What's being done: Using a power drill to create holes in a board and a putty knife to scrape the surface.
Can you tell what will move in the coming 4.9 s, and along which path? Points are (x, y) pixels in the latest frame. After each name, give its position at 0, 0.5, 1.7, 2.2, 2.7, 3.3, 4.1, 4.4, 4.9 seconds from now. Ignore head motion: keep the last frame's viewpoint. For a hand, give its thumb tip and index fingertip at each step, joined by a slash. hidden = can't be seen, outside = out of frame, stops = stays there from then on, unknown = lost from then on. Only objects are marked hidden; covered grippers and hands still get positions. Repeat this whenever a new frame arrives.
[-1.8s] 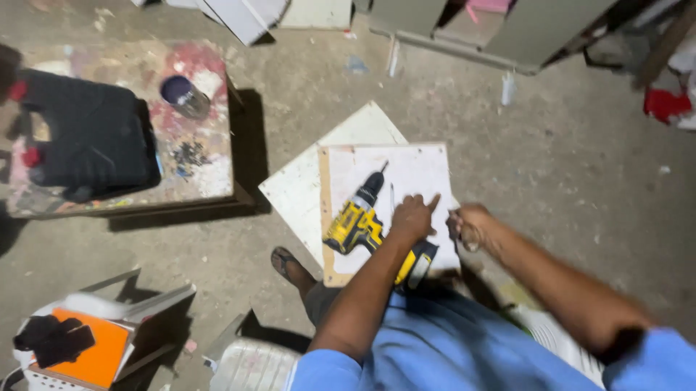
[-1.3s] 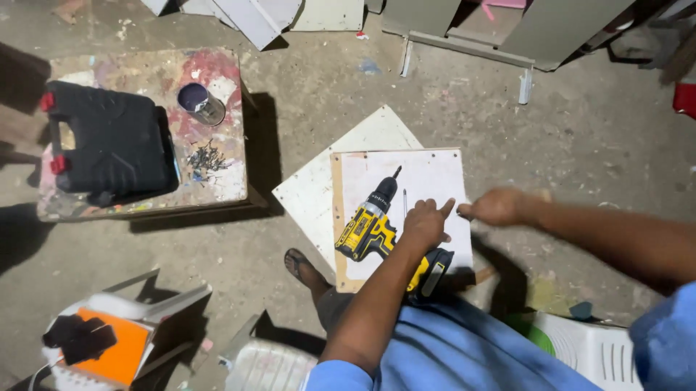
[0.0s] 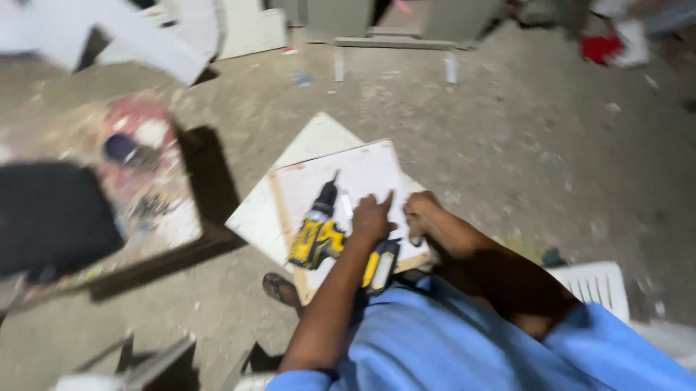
wooden-handled putty knife: (414, 223) hidden (423, 229) (425, 232) (414, 201) (441, 180) (457, 208) (417, 213) (369, 206)
left hand: (399, 227)/(392, 193) (397, 226)/(391, 193) (401, 223)/(380, 179) (399, 223)/(381, 183) (398, 224)/(381, 184) (398, 223)/(382, 185) (394, 219)/(394, 200) (341, 182)/(329, 169) (333, 230)/(302, 232)
right hand: (404, 216)/(405, 216) (411, 206)/(407, 192) (410, 205)/(406, 215) (411, 205)/(407, 211) (411, 199)/(419, 205) (415, 195)/(418, 195) (457, 180)/(456, 183) (402, 208)/(405, 187) (337, 273)/(339, 231)

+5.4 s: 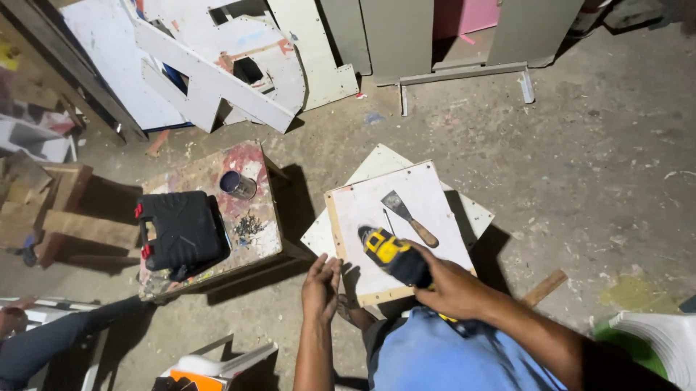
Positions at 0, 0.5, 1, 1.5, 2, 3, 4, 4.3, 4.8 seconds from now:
yellow and black cordless drill: (400, 264) (431, 299) (471, 328) (516, 316) (522, 315) (487, 240) (478, 192) (473, 189) (471, 193)
left hand: (331, 268)/(326, 257) (351, 279)/(350, 273) (369, 284)/(375, 289) (417, 252)/(417, 256) (442, 243)/(432, 252) (455, 230)/(463, 225) (477, 170)/(479, 170) (467, 169)/(472, 167) (466, 172)/(472, 171)
right hand: (418, 291)/(406, 250) (451, 327)/(434, 284) (488, 358)/(458, 300) (506, 331)/(497, 294) (518, 311)/(505, 295) (488, 269)/(483, 231) (474, 212)/(492, 212) stops

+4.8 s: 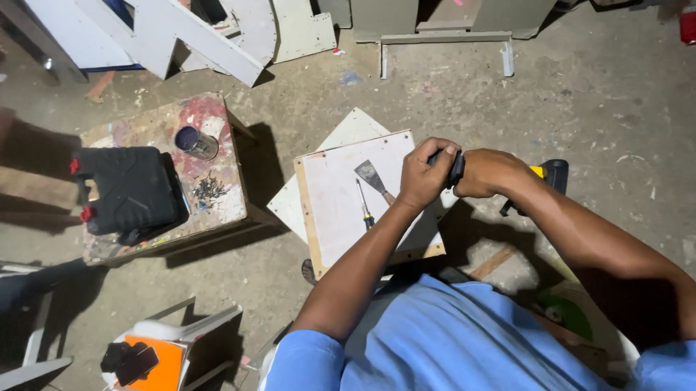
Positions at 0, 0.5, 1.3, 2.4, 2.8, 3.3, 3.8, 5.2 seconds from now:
yellow and black cordless drill: (457, 171) (443, 172) (519, 121) (489, 180) (344, 183) (329, 178) (330, 174) (332, 183)
wooden-handled putty knife: (380, 187) (380, 187) (373, 185) (359, 178) (261, 270) (266, 299) (266, 264) (350, 295)
yellow and black screwdriver: (365, 211) (365, 211) (365, 211) (365, 211) (365, 211) hidden hidden (453, 228)
left hand: (451, 147)/(458, 146) (434, 147)/(443, 146) (408, 198)/(406, 187) (363, 196)/(355, 185) (250, 279)/(257, 275) (255, 322)/(264, 314) (256, 286)/(263, 283) (354, 306)/(353, 302)
right hand: (456, 185)/(473, 186) (450, 182)/(462, 183) (510, 162)/(510, 122) (475, 214)/(474, 201) (360, 208)/(357, 165) (321, 199)/(346, 166) (328, 188)/(351, 170) (464, 208)/(457, 204)

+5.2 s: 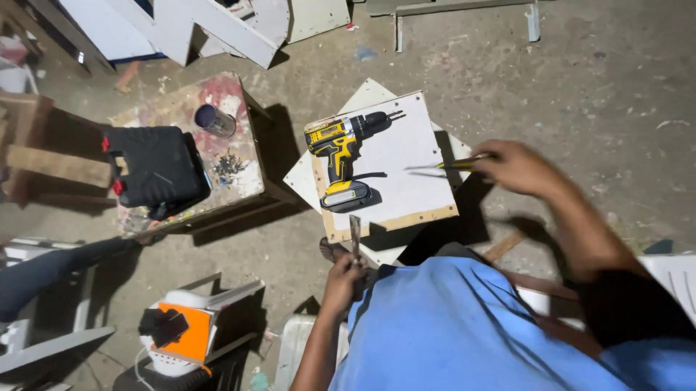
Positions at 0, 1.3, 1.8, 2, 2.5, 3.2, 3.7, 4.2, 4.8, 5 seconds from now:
yellow and black cordless drill: (343, 150) (343, 150) (338, 150) (333, 146) (503, 140) (514, 207) (522, 204) (511, 194) (526, 194) (524, 191)
wooden-handled putty knife: (356, 248) (393, 161) (377, 160) stops
yellow and black screwdriver: (451, 165) (396, 160) (360, 159) stops
left hand: (364, 268)/(363, 264) (401, 205)/(404, 176) (357, 173)/(338, 171) (352, 174)/(336, 166) (465, 222)/(469, 191) (425, 161)/(429, 154) (385, 141)/(392, 137) (504, 196)/(504, 173) (527, 185)/(537, 183) (528, 184)/(538, 180)
right hand: (473, 165)/(467, 163) (419, 204)/(425, 179) (402, 184)/(401, 169) (412, 171)/(413, 156) (465, 147)/(470, 159) (497, 226)/(486, 210) (506, 222)/(496, 207) (514, 219)/(498, 205) (511, 218)/(520, 213) (509, 217)/(517, 214)

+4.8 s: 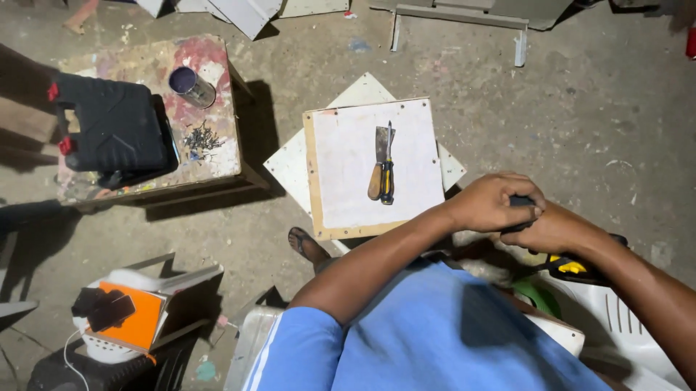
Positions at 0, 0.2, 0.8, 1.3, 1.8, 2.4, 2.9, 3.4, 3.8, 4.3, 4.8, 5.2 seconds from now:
yellow and black cordless drill: (524, 214) (524, 212) (524, 211) (523, 214) (517, 208) (467, 207) (452, 216) (466, 200) (464, 209) (496, 217) (449, 208) (423, 209)
left hand: (532, 208)/(542, 206) (534, 206)/(543, 204) (535, 208)/(546, 206) (534, 209)/(544, 206) (531, 201)/(540, 200) (433, 211)/(432, 203) (420, 212)/(425, 205) (441, 223)/(439, 214) (446, 203)/(441, 208) (406, 228)/(410, 223) (374, 221)/(378, 218) (338, 222)/(343, 215)
right hand: (503, 235)/(511, 231) (502, 233)/(509, 231) (503, 236)/(526, 232) (499, 242)/(523, 238) (509, 230)/(528, 224) (486, 242)/(495, 230) (488, 251)/(497, 240) (499, 238)/(503, 231) (500, 249)/(504, 232) (509, 256)/(504, 249) (465, 244)/(460, 242) (431, 247)/(427, 245)

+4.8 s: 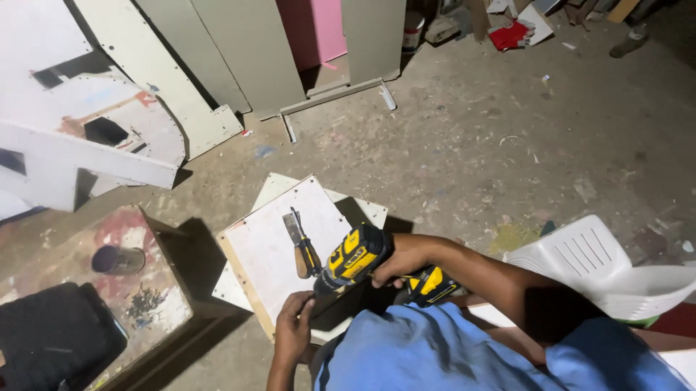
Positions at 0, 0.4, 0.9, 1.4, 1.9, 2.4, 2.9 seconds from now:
yellow and black cordless drill: (359, 258) (339, 270) (320, 303) (339, 314) (256, 277) (268, 265) (272, 271)
left hand: (312, 300)/(317, 295) (285, 318)/(288, 309) (248, 335)/(250, 327) (239, 336)/(242, 330) (240, 381)/(243, 380) (255, 371)/(249, 371) (246, 338)/(246, 338)
right hand: (378, 284)/(374, 284) (353, 301)/(350, 301) (314, 351)/(319, 343) (330, 362)/(330, 354) (261, 316)/(268, 273) (265, 296)/(274, 251) (300, 265)/(305, 242)

